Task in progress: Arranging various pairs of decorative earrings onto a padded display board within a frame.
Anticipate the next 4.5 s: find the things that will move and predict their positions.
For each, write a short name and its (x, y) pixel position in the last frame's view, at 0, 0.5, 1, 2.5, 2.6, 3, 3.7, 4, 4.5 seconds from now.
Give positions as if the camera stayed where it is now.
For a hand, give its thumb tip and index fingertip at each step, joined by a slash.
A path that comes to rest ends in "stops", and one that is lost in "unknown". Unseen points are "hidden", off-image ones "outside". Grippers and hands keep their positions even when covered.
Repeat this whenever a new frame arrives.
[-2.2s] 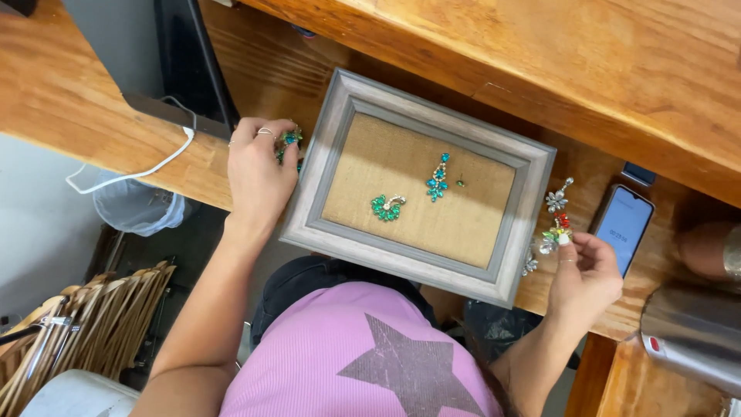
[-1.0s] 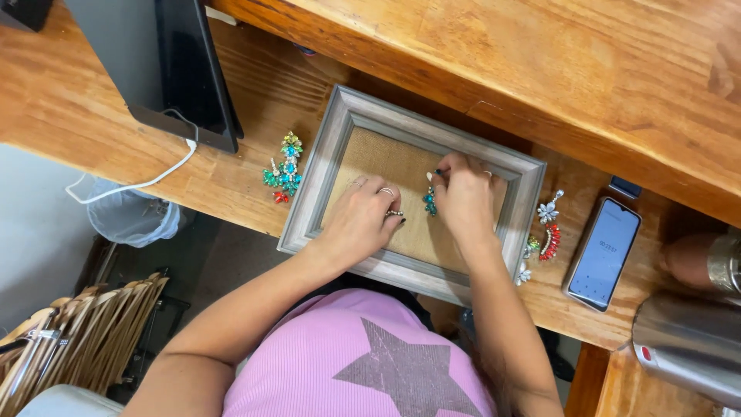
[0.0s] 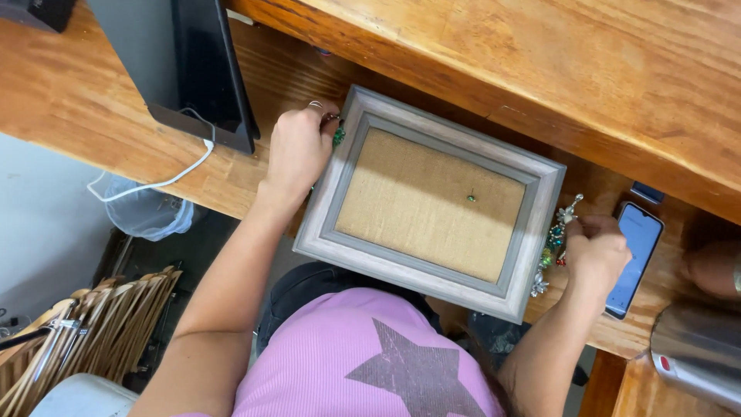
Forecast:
green fan-shaped earring: (338, 134) hidden hidden hidden hidden (321, 131) stops
tiny green stud earring: (471, 197) (469, 213) (467, 232) (393, 212) stops
yellow-green crystal cluster earring: hidden hidden hidden (320, 144) (321, 144) (376, 149) (379, 156) (383, 157) (388, 156)
yellow-green crystal cluster earring: (546, 258) (546, 258) (546, 258) (546, 258) (546, 258) (546, 258) (546, 258) (544, 259) (471, 192)
left hand: (330, 125)/(334, 113) (320, 121)/(322, 115) (330, 140)/(339, 127) (329, 154)/(320, 125) (330, 156)/(323, 125) (383, 161)/(377, 139) (387, 177)/(381, 137) (366, 174)/(370, 144) (369, 178)/(375, 142)
right hand: (578, 224)/(579, 222) (468, 204)/(473, 194) (467, 225)/(472, 224) (435, 234)/(440, 222) (434, 236)/(440, 224) (468, 243)/(474, 232) (556, 265)/(561, 264) (548, 257)/(556, 254) (479, 190)/(488, 175)

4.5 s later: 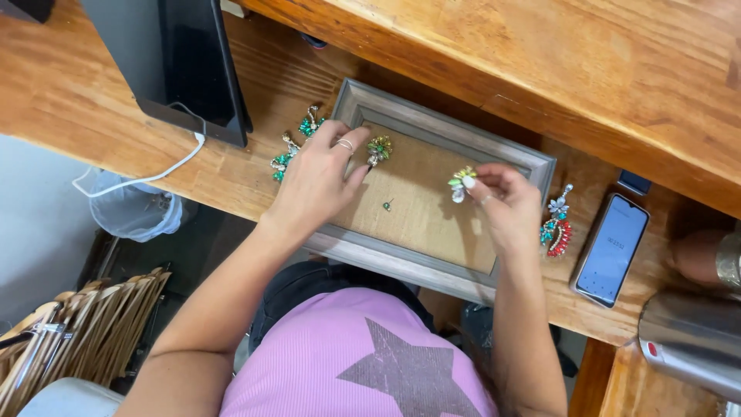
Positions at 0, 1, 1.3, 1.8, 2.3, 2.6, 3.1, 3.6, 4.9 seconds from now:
teal drop earring: (549, 229) (549, 229) (549, 229) (549, 229) (549, 229) (549, 229) (548, 231) (459, 236) (419, 218)
yellow-green crystal cluster earring: (462, 183) (421, 163) stops
silver flower drop earring: (559, 205) (559, 205) (557, 201) (488, 199) (469, 186) stops
left hand: (360, 171)/(366, 134) (353, 186)/(360, 166) (355, 196)/(361, 178) (362, 202)/(368, 184) (362, 205)/(370, 187) (364, 205)/(372, 188) (365, 206)/(372, 189) (365, 211)/(371, 196) (308, 147)/(311, 126)
right hand: (469, 182)/(478, 168) (580, 188)/(594, 193) (567, 183)/(575, 185) (491, 181)/(499, 178) (474, 173)/(484, 173) (554, 193)/(568, 194) (554, 210)/(565, 216) (470, 219)/(477, 215) (579, 242)/(593, 230)

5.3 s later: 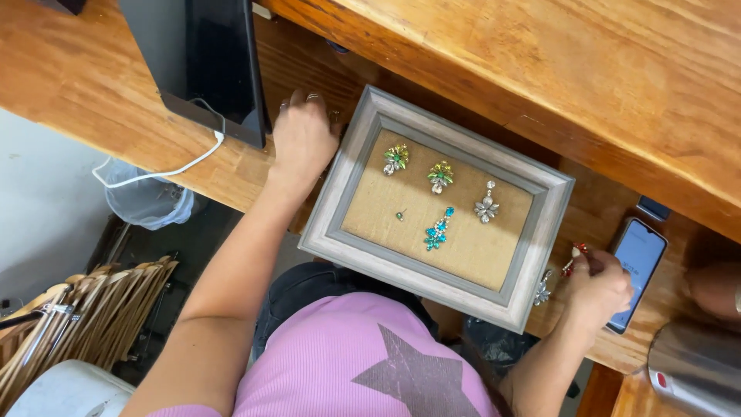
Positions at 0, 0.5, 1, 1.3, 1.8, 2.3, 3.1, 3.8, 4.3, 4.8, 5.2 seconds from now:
green fan-shaped earring: (338, 131) (333, 135) (329, 139) (358, 209) (379, 217) stops
silver flower drop earring: (543, 291) (542, 291) (542, 291) (541, 291) (545, 286) (524, 219) (513, 216) stops
curved red crystal earring: (574, 259) (511, 254) (487, 248) stops
teal drop earring: (320, 157) (320, 157) (320, 157) (320, 157) (320, 157) (320, 157) (365, 186) (412, 216) (467, 229) (483, 169) (469, 177)
left hand: (338, 123)/(318, 116) (332, 122)/(320, 106) (322, 129)/(330, 123) (357, 200)/(369, 190) (380, 210)/(387, 205) (372, 203)/(370, 192) (319, 156)/(318, 140) (403, 200)/(414, 192) (452, 227)/(471, 206) (423, 203)/(446, 186) (331, 170)/(339, 156)
right hand: (581, 256)/(590, 254) (507, 247)/(528, 234) (509, 247)/(522, 240) (550, 289)/(561, 290) (548, 284)/(557, 286) (533, 213)/(537, 211) (517, 225)/(532, 219) (482, 238)/(489, 229) (471, 242)/(475, 222) (489, 181)/(490, 166) (480, 189)/(481, 184)

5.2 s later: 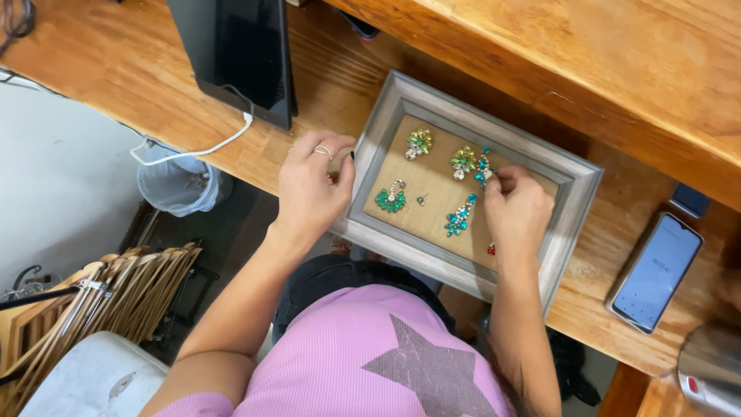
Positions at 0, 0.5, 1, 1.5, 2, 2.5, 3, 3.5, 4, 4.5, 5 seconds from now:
green fan-shaped earring: (321, 153) (325, 153) (326, 145) (450, 211) (519, 233) (521, 244) stops
small red stud earring: (332, 177) (332, 177) (332, 177) (332, 177) (332, 177) (332, 177) (332, 177) (321, 173) (432, 183) (425, 180) (427, 179)
left hand: (345, 156)/(353, 143) (320, 165)/(317, 143) (330, 153)/(326, 139) (442, 198)/(447, 171) (457, 213)/(468, 185) (370, 173)/(375, 144) (298, 172)/(303, 156) (321, 179)/(326, 174) (420, 182)/(430, 183) (426, 183)/(426, 170) (391, 151)/(396, 134)
right hand: (494, 180)/(496, 176) (503, 185)/(506, 187) (543, 201)/(543, 201) (481, 222)/(476, 207) (519, 242)/(534, 230) (535, 251)/(537, 235) (550, 245)/(561, 231) (544, 257)/(547, 252) (538, 258)/(539, 255) (527, 261)/(529, 256) (555, 265)/(557, 259)

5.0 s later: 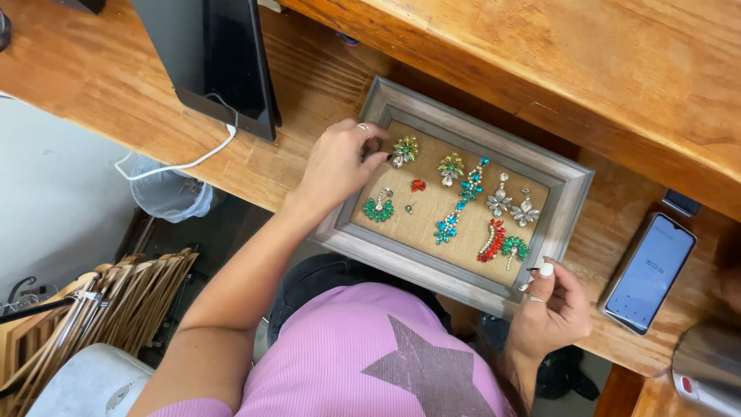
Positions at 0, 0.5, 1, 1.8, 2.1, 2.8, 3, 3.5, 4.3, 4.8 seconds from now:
green fan-shaped earring: (379, 207) (379, 207) (379, 207) (379, 207) (384, 207) (382, 203) (357, 193) (299, 174) stops
yellow-green crystal cluster earring: (404, 151) (407, 150) (315, 129) (326, 149) stops
silver flower drop earring: (524, 210) (524, 210) (524, 210) (524, 210) (524, 210) (524, 210) (524, 210) (524, 210) (524, 210) (546, 217)
curved red crystal earring: (493, 240) (493, 240) (493, 240) (491, 235) (594, 260) (576, 261) (570, 262) stops
green fan-shaped earring: (514, 249) (514, 249) (514, 249) (514, 249) (514, 249) (514, 249) (516, 247) (515, 251) (582, 229) (582, 228)
left hand: (382, 157)/(386, 139) (401, 158)/(411, 143) (312, 135)/(313, 112) (356, 180)/(357, 159) (393, 220)/(389, 181) (384, 216)/(389, 178) (366, 200)/(371, 179) (302, 180)/(301, 163) (322, 175)/(332, 164) (422, 195)/(432, 178)
right hand: (549, 270)/(552, 263) (535, 271)/(538, 267) (529, 267)/(531, 262) (502, 229)/(509, 233) (607, 257)/(617, 262) (555, 252)/(569, 248) (507, 251)/(529, 236) (510, 251)/(524, 244) (606, 227)/(610, 218) (539, 224)/(553, 218)

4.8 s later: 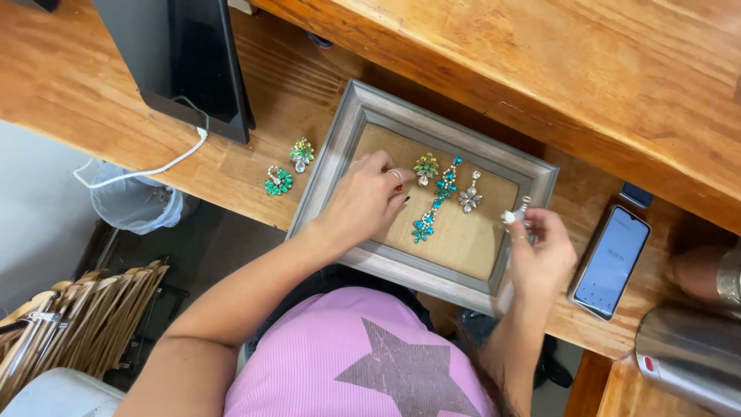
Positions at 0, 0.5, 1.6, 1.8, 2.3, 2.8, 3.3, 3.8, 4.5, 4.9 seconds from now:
yellow-green crystal cluster earring: (425, 168) (425, 168) (435, 167) (436, 171) (367, 202) (355, 196) (307, 154) stops
silver flower drop earring: (470, 196) (470, 196) (469, 197) (468, 198) (567, 247) (552, 235) stops
silver flower drop earring: (518, 214) (558, 273) (550, 276) stops
small red stud earring: (399, 186) hidden (320, 120) stops
left hand: (400, 197)/(409, 180) (348, 149)/(359, 144) (427, 176)/(425, 168) (429, 175)/(429, 170) (361, 207)/(373, 190) (348, 201)/(359, 174) (298, 155)/(305, 137) (359, 188)/(362, 174) (390, 210)/(387, 207) (386, 212)/(384, 208)
right hand: (511, 221)/(524, 215) (563, 281)/(570, 269) (474, 186)/(479, 183) (469, 188)/(475, 181) (584, 232)/(589, 235) (559, 236)/(569, 233) (482, 237)/(483, 235) (467, 232)/(467, 230) (444, 219)/(455, 206) (434, 214)/(443, 198)

